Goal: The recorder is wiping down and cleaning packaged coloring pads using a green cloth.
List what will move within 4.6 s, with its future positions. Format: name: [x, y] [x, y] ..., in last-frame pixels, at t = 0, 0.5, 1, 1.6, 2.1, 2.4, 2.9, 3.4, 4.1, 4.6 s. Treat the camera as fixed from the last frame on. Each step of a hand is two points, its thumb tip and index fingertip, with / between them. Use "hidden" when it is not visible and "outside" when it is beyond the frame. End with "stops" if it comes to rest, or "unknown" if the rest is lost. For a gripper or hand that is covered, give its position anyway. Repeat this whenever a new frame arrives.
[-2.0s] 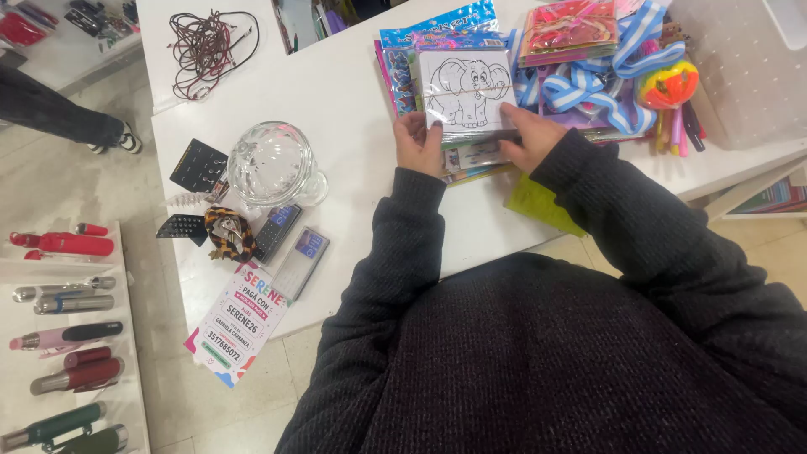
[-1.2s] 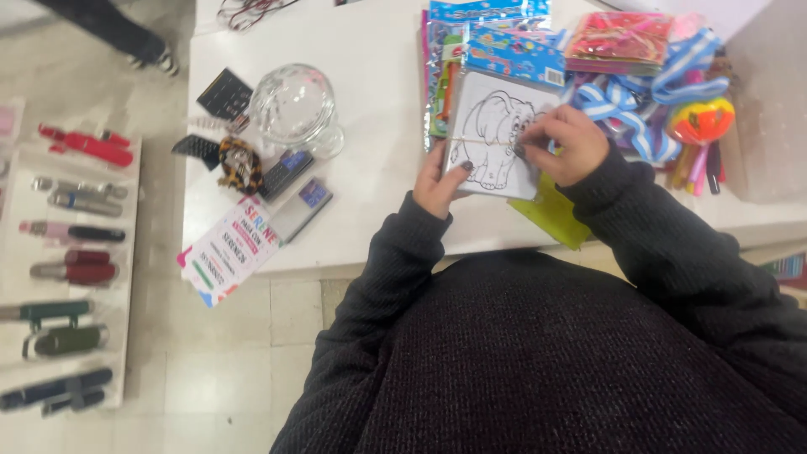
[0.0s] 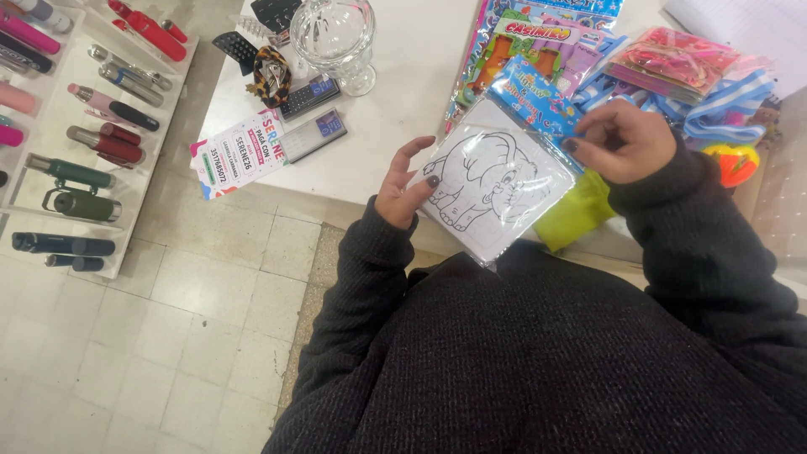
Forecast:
packaged elephant coloring pad: [502, 170] [498, 204] [473, 150] [447, 119] [451, 119] [454, 120] [476, 125] [482, 127] [484, 123] [478, 136]
green cloth: [576, 212] [576, 212] [576, 212] [576, 212] [576, 212] [576, 212] [555, 199] [574, 211] [606, 224] [611, 192]
left hand: [433, 183]/[431, 140] [420, 190]/[432, 153] [416, 162]/[414, 136] [413, 151]/[397, 128] [416, 149]/[402, 126] [419, 150]/[403, 127] [437, 157]/[422, 132] [444, 154]/[429, 144] [442, 153]/[422, 149] [456, 175]/[447, 186]
right hand: [574, 149]/[583, 132] [633, 88]/[641, 86] [578, 100]/[575, 83] [569, 96]/[556, 87] [586, 90]/[577, 76] [588, 84]/[581, 74] [546, 222]/[563, 177] [558, 223]/[557, 191] [580, 229]/[575, 196] [588, 199]/[589, 161]

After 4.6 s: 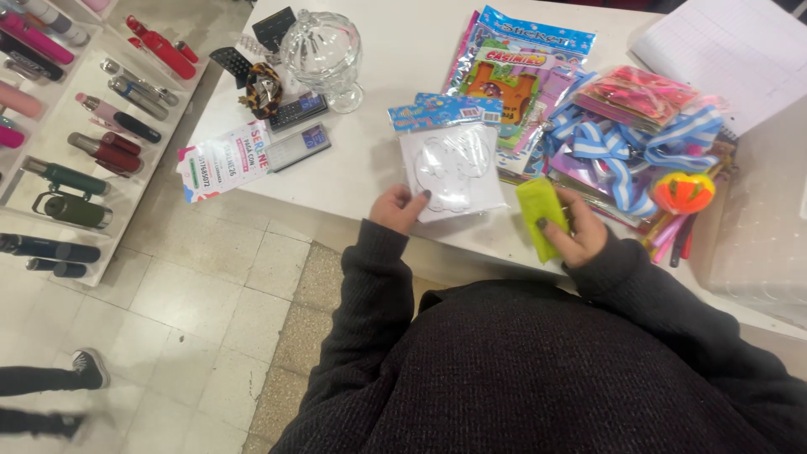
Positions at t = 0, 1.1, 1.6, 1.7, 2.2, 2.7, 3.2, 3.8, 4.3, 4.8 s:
packaged elephant coloring pad: [448, 161] [446, 183] [443, 189] [449, 183] [454, 186] [444, 177] [431, 175] [431, 191] [388, 154] [348, 157]
green cloth: [543, 217] [439, 177] [410, 161] [394, 174] [391, 231] [389, 225] [455, 188] [385, 178] [344, 197] [339, 202]
left hand: [425, 195]/[418, 205] [409, 201]/[412, 176] [406, 197]/[415, 179] [405, 193]/[413, 177] [402, 185]/[407, 170] [391, 180]/[398, 166] [401, 198]/[416, 182] [387, 188]/[407, 173] [326, 169]/[355, 154] [289, 173]/[327, 149]
right hand: [546, 227]/[549, 192] [448, 200]/[443, 179] [427, 184]/[415, 162] [410, 198]/[395, 179] [413, 250]/[393, 242] [395, 266]/[386, 235] [435, 218]/[449, 188] [408, 207]/[386, 180] [369, 219]/[344, 202] [355, 245]/[333, 218]

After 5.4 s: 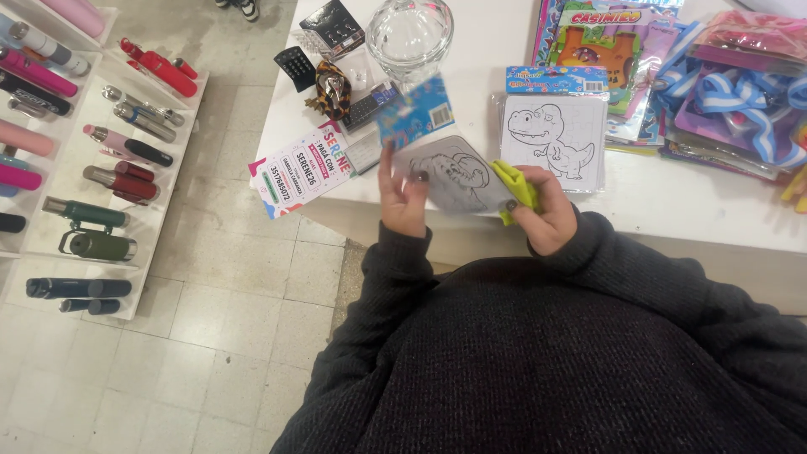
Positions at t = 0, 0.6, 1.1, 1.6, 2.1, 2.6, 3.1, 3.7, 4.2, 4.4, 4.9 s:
packaged elephant coloring pad: [441, 158] [439, 166] [449, 158] [452, 155] [474, 148] [492, 134] stops
packaged dinosaur coloring pad: [555, 131] [555, 131] [550, 118] [551, 116] [596, 132] [611, 120] [622, 119] [598, 141] [653, 127] [670, 128] [640, 115]
green cloth: [516, 189] [616, 210] [601, 183] [596, 186] [629, 205] [648, 212] [653, 219] [679, 201] [615, 177] [696, 105] [685, 127]
left hand: [423, 180]/[384, 144] [410, 156]/[403, 125] [422, 153]/[413, 123] [425, 152]/[415, 122] [452, 138]/[429, 106] [543, 175]/[540, 141] [568, 177]/[558, 134] [553, 145]/[562, 137] [570, 137]/[623, 138] [606, 140]/[637, 123] [584, 134]/[602, 102]
right hand: [513, 208]/[516, 180] [622, 173]/[622, 187] [593, 144]/[601, 127] [583, 141]/[578, 143] [631, 162]/[626, 152] [649, 172]/[652, 158] [646, 184]/[637, 160] [677, 170]/[668, 151] [612, 197]/[619, 170] [686, 132]/[708, 98] [674, 164]/[689, 118]

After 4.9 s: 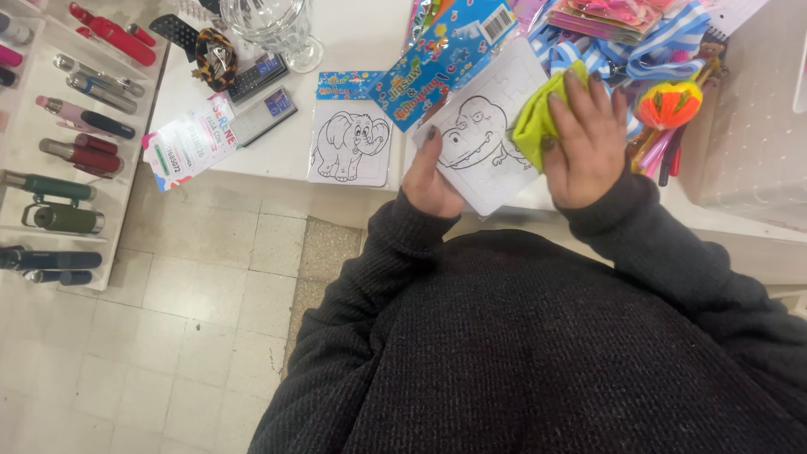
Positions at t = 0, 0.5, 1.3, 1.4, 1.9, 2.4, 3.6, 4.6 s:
packaged dinosaur coloring pad: [477, 111] [512, 166] [457, 197] [461, 193] [434, 187] [385, 129] [357, 133] [357, 133]
packaged lion coloring pad: [439, 115] [439, 115] [439, 115] [439, 115] [439, 115] [439, 115] [446, 123] [467, 95]
green cloth: [545, 116] [539, 121] [472, 153] [498, 157] [496, 139] [449, 169] [507, 149] [486, 127]
left hand: [435, 130]/[458, 93] [466, 156]/[486, 129] [455, 175]/[475, 157] [450, 176]/[473, 153] [413, 156]/[435, 148] [353, 145]/[341, 113] [431, 162]/[427, 126] [439, 130]/[475, 118]
right hand: [542, 153]/[543, 107] [528, 160]/[550, 91] [463, 185]/[459, 118] [494, 178]/[491, 113] [468, 163]/[478, 122] [422, 177]/[430, 156] [489, 167]/[516, 117] [457, 176]/[442, 134]

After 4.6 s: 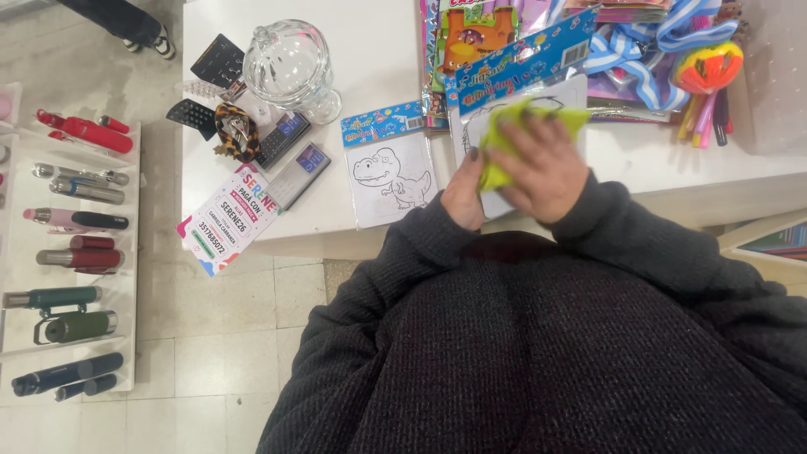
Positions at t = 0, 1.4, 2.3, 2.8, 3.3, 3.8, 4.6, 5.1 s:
packaged lion coloring pad: [527, 113] [525, 193] [536, 217] [520, 201] [527, 162] [618, 165] [649, 91] [514, 138]
green cloth: [527, 139] [614, 127] [542, 156] [546, 161] [589, 128] [668, 138] [608, 200] [590, 178]
left hand: [475, 151]/[504, 133] [489, 180]/[507, 167] [502, 203]/[512, 191] [482, 178]/[493, 166] [457, 145]/[470, 123] [537, 138]/[564, 116] [571, 133]/[612, 122] [477, 162]/[487, 146]
right hand: [503, 192]/[486, 155] [593, 167]/[614, 78] [551, 176]/[538, 152] [557, 188]/[549, 148] [588, 163]/[602, 101] [656, 182]/[695, 114] [618, 222]/[629, 174] [597, 163]/[574, 139]

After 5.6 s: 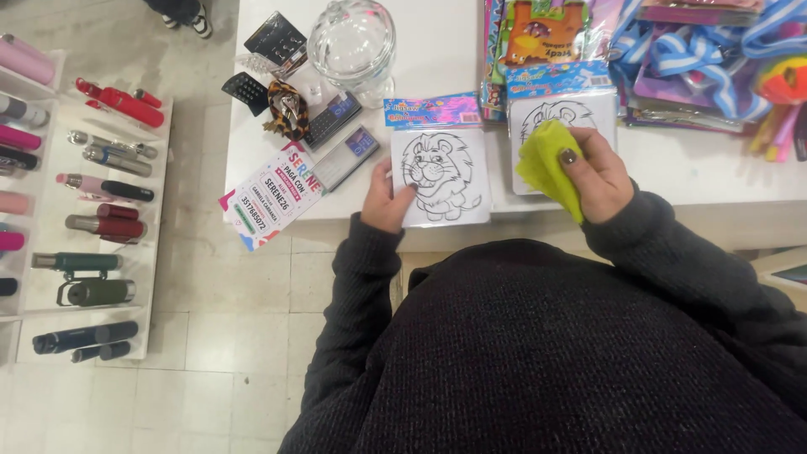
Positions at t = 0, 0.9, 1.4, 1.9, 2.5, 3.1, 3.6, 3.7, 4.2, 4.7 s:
packaged lion coloring pad: [562, 126] [562, 126] [562, 126] [569, 123] [569, 102] [562, 95] [594, 176] [588, 205] [600, 222] [585, 194]
green cloth: [550, 165] [516, 227] [587, 170] [594, 184] [571, 112] [535, 163] [663, 127] [597, 156] [593, 190] [710, 130]
left hand: [412, 187]/[401, 159] [426, 213]/[397, 159] [505, 182]/[488, 141] [520, 162]/[500, 121] [527, 138]/[539, 102] [493, 121]/[520, 92] [543, 170]/[559, 142] [548, 191]/[566, 169] [544, 194]/[569, 174] [528, 176]/[535, 158]
right hand: [569, 155]/[555, 137] [511, 228]/[506, 206] [583, 181]/[589, 153] [596, 192]/[590, 160] [589, 157]/[587, 101] [539, 199]/[542, 145] [678, 157]/[689, 95] [622, 198]/[612, 134] [613, 216]/[600, 157] [713, 161]/[738, 116]

